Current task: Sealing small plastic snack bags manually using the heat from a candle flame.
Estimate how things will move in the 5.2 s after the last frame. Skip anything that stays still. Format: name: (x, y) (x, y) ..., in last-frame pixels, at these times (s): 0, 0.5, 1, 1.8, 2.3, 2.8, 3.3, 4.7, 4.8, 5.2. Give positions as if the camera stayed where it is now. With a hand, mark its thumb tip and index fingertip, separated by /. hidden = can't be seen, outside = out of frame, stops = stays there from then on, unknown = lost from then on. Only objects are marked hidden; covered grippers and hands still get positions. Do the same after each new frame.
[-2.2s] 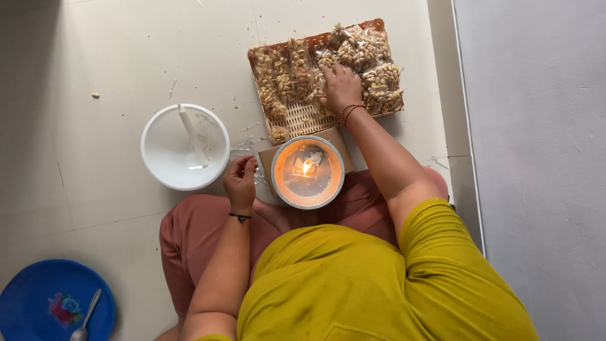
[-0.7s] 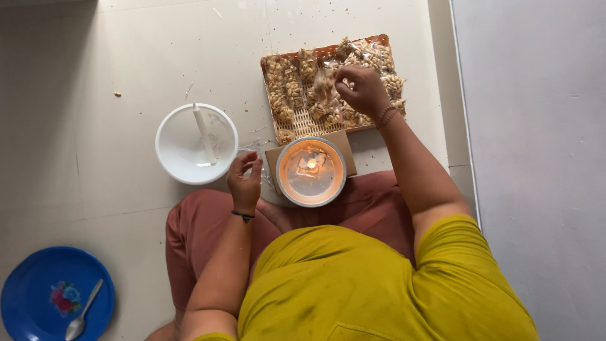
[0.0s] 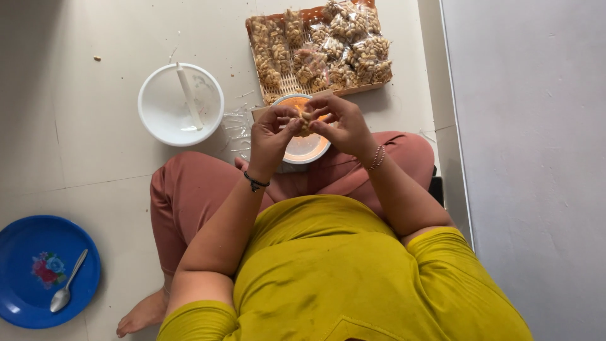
small clear bag of peanuts: (302, 123) (304, 129) (302, 133) (303, 130) (306, 135) (305, 136) (308, 138) (310, 145) (311, 145) (315, 148)
left hand: (303, 121)/(298, 112) (296, 121)/(297, 118) (295, 121)/(297, 122) (295, 121)/(298, 124) (301, 122)/(302, 122) (297, 123)/(299, 122) (297, 124)/(299, 120) (300, 131)/(304, 123) (301, 132)/(305, 124) (296, 136)/(298, 135)
right hand: (309, 125)/(309, 106) (311, 118)/(311, 116) (315, 116)/(311, 120) (306, 131)/(306, 101) (316, 121)/(312, 121) (314, 124)/(311, 119) (316, 125)/(316, 118) (316, 131)/(314, 124) (317, 132)/(316, 126) (323, 134)/(320, 132)

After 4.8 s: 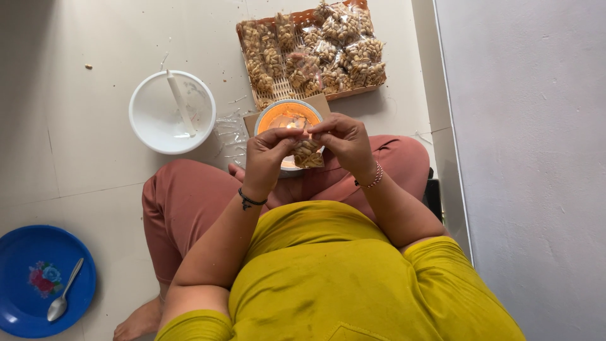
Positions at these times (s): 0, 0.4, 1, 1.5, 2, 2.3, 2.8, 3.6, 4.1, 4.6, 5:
small clear bag of peanuts: (308, 152) (311, 154) (310, 152) (304, 143) (304, 140) (306, 140) (310, 148) (304, 144) (304, 142) (305, 141) (314, 140)
left hand: (297, 139)/(301, 130) (292, 141)/(294, 141) (302, 138)/(295, 142) (303, 135)/(290, 118) (302, 134)/(303, 128) (293, 131)/(293, 131) (297, 140)/(295, 142) (291, 136)/(288, 139) (291, 134)/(289, 138) (290, 138)/(290, 141) (286, 149)/(286, 150)
right hand: (313, 137)/(312, 131) (320, 140)/(316, 139) (319, 137)/(314, 141) (314, 128)/(310, 128) (310, 131)/(308, 129) (314, 125)/(313, 127) (314, 132)/(312, 132) (308, 126)/(308, 127) (307, 124)/(307, 124) (307, 123)/(308, 123) (315, 124)/(313, 125)

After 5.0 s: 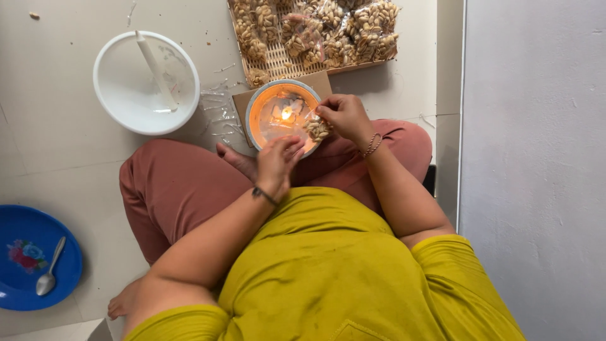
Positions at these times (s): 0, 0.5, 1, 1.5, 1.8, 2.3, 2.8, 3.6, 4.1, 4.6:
small clear bag of peanuts: (318, 129) (319, 129) (312, 132) (305, 138) (303, 138) (303, 138) (307, 131) stops
left hand: (287, 138)/(287, 138) (249, 125)/(247, 111) (263, 101)/(260, 90) (287, 131)/(287, 135) (288, 130)/(287, 135) (287, 131)/(288, 132) (290, 123)/(290, 127) (288, 122)/(288, 126) (286, 125)/(288, 125) (284, 128)/(286, 127)
right hand: (320, 112)/(318, 113) (324, 113)/(319, 114) (318, 119)/(315, 117) (312, 124)/(311, 122) (310, 125)/(309, 124) (311, 123)/(308, 123) (316, 115)/(312, 115) (313, 113)/(310, 115) stops

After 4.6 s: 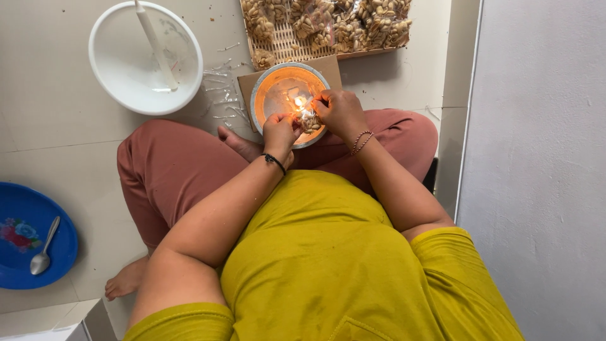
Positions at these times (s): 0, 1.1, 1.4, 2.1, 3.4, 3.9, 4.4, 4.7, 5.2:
small clear bag of peanuts: (309, 120) (308, 121) (311, 118) (306, 120) (312, 118) (312, 135) (325, 145) (321, 145) (320, 139)
left hand: (289, 117)/(291, 116) (289, 119)/(288, 120) (292, 114)/(292, 116) (288, 120)/(287, 120) (291, 113)/(291, 112) (297, 125)/(296, 126) (314, 140)/(316, 141) (309, 137)/(310, 138) (315, 128)/(313, 127)
right hand: (318, 104)/(316, 106) (314, 102)/(316, 106) (320, 102)/(320, 105) (312, 104)/(315, 107) (324, 99)/(323, 101) (330, 120)/(325, 119) (333, 139)/(330, 127) (330, 136)/(327, 128) (331, 131)/(332, 132)

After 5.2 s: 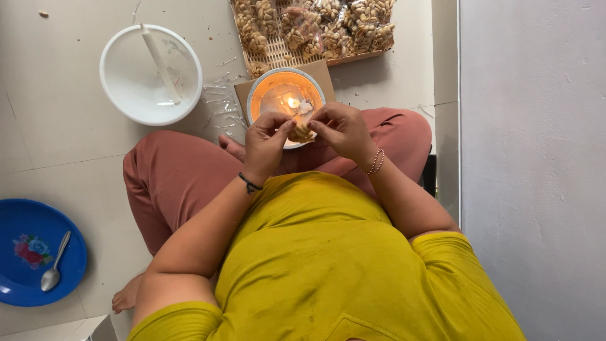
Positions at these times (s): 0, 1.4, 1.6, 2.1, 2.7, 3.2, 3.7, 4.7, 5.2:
small clear bag of peanuts: (300, 132) (288, 119) (283, 123) (294, 125) (286, 121) (290, 129) (291, 143) (296, 14) (299, 15)
small clear bag of peanuts: (294, 40) (294, 40) (294, 40) (294, 40) (294, 40) (294, 40) (294, 40) (294, 40) (264, 36)
left hand: (295, 122)/(293, 121) (285, 123)/(286, 126) (281, 125)/(278, 122) (289, 130)/(289, 124) (280, 126)/(278, 119) (287, 134)/(284, 127) (284, 146)/(279, 131) (227, 112)/(223, 103) (226, 110)/(222, 100)
right hand: (310, 123)/(310, 124) (291, 132)/(287, 127) (293, 134)/(297, 106) (290, 135)/(291, 121) (308, 123)/(300, 98) (288, 137)/(292, 127) (295, 145)/(293, 125) (294, 22)/(293, 22) (266, 24)/(271, 29)

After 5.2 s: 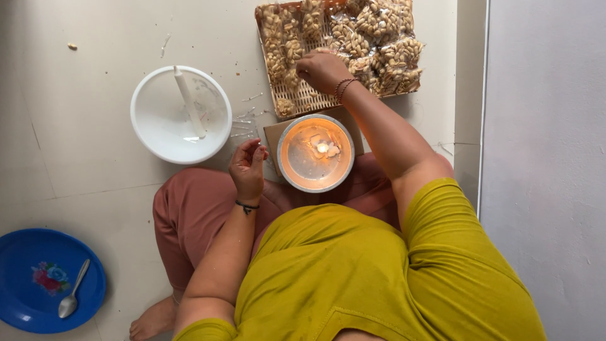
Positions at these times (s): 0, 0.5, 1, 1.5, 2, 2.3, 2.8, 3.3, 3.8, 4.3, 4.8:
small clear bag of peanuts: (294, 79) (329, 123) (304, 187) (288, 168) (284, 162) (283, 161) (293, 180) (300, 183) (311, 188) (309, 186) (311, 191)
left hand: (261, 150)/(258, 141) (270, 165)/(269, 155) (318, 190)/(312, 170) (296, 174)/(291, 159) (294, 169)/(286, 151) (297, 165)/(287, 151) (308, 177)/(296, 159) (315, 181)/(308, 170) (318, 192)/(308, 161) (296, 173)/(297, 174) (303, 174)/(301, 173)
right hand: (298, 70)/(302, 74) (340, 121)/(341, 122) (325, 188)/(326, 182) (333, 86)/(334, 89) (313, 89)/(316, 89) (313, 82)/(312, 78) (303, 171)/(300, 171) (315, 183)/(310, 178) (321, 174)/(319, 172) stops

